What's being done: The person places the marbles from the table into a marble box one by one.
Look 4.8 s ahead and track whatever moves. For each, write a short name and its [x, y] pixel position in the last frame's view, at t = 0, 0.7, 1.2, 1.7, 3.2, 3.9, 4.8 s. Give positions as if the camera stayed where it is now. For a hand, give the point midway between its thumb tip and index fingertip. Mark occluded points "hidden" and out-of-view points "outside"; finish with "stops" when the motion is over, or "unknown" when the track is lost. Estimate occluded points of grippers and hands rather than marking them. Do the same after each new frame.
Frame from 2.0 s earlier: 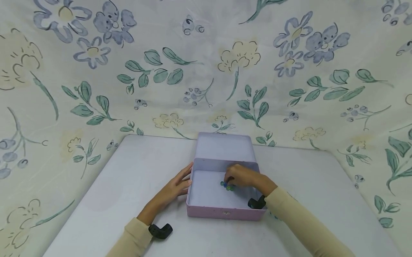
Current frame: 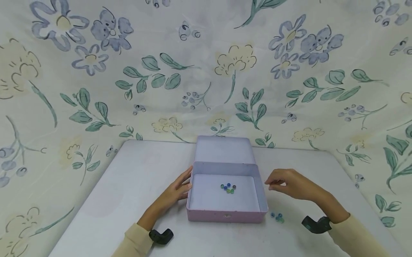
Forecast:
blue glass marble: [272, 215] [272, 215] [272, 215] [272, 215] [272, 212] [275, 199] [255, 184]
right hand: [257, 186] [267, 198] [263, 206] [259, 212] [260, 211] [264, 199] [244, 185]

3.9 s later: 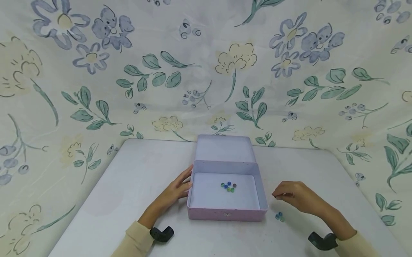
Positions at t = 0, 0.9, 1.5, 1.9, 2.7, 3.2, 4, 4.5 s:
blue glass marble: [276, 197] [256, 182] [236, 175] [226, 174] [220, 178] [219, 182] stops
right hand: [264, 197] [245, 183] [225, 176] [214, 174] [208, 178] [207, 181] [208, 185] [208, 186]

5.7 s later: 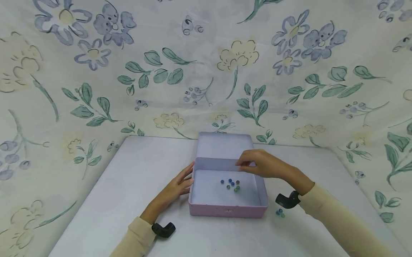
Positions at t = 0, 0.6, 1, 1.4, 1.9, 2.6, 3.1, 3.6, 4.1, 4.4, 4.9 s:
right hand: [227, 169] [253, 176] [266, 186] [270, 195] [269, 203] [267, 209] [266, 210] [264, 210] [264, 211] [264, 209] [265, 207]

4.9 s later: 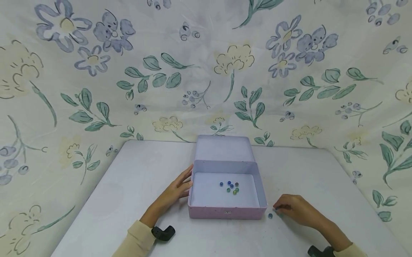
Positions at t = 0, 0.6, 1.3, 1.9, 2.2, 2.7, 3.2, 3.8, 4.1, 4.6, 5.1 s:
blue glass marble: [277, 209] [279, 194] [261, 176] [243, 171] [232, 171] [225, 174] [225, 177] [224, 180] stops
right hand: [264, 208] [267, 194] [249, 176] [231, 171] [221, 172] [214, 174] [213, 177] [212, 181] [212, 182] [211, 183] [210, 174]

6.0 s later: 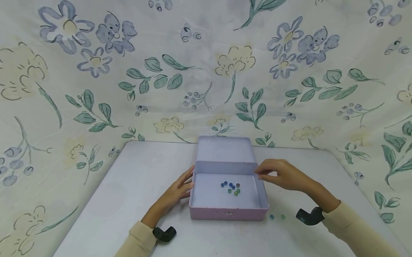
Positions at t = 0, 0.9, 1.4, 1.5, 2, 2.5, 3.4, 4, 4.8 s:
pale green glass marble: [283, 216] [283, 216] [283, 216] [283, 216] [282, 218] [282, 217] [281, 203] [272, 188] [250, 173]
right hand: [245, 176] [270, 199] [271, 211] [270, 213] [270, 217] [270, 216] [269, 202] [261, 187] [239, 174]

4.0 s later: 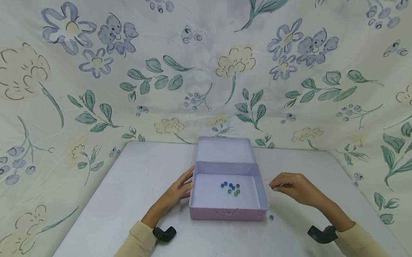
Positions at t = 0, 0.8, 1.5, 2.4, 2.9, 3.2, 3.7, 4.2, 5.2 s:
pale green glass marble: [272, 188] [250, 173] [231, 171] [226, 176] [225, 179] [225, 181] stops
right hand: [261, 188] [239, 174] [220, 172] [214, 176] [213, 179] [213, 181] [214, 182] [213, 184] [211, 174]

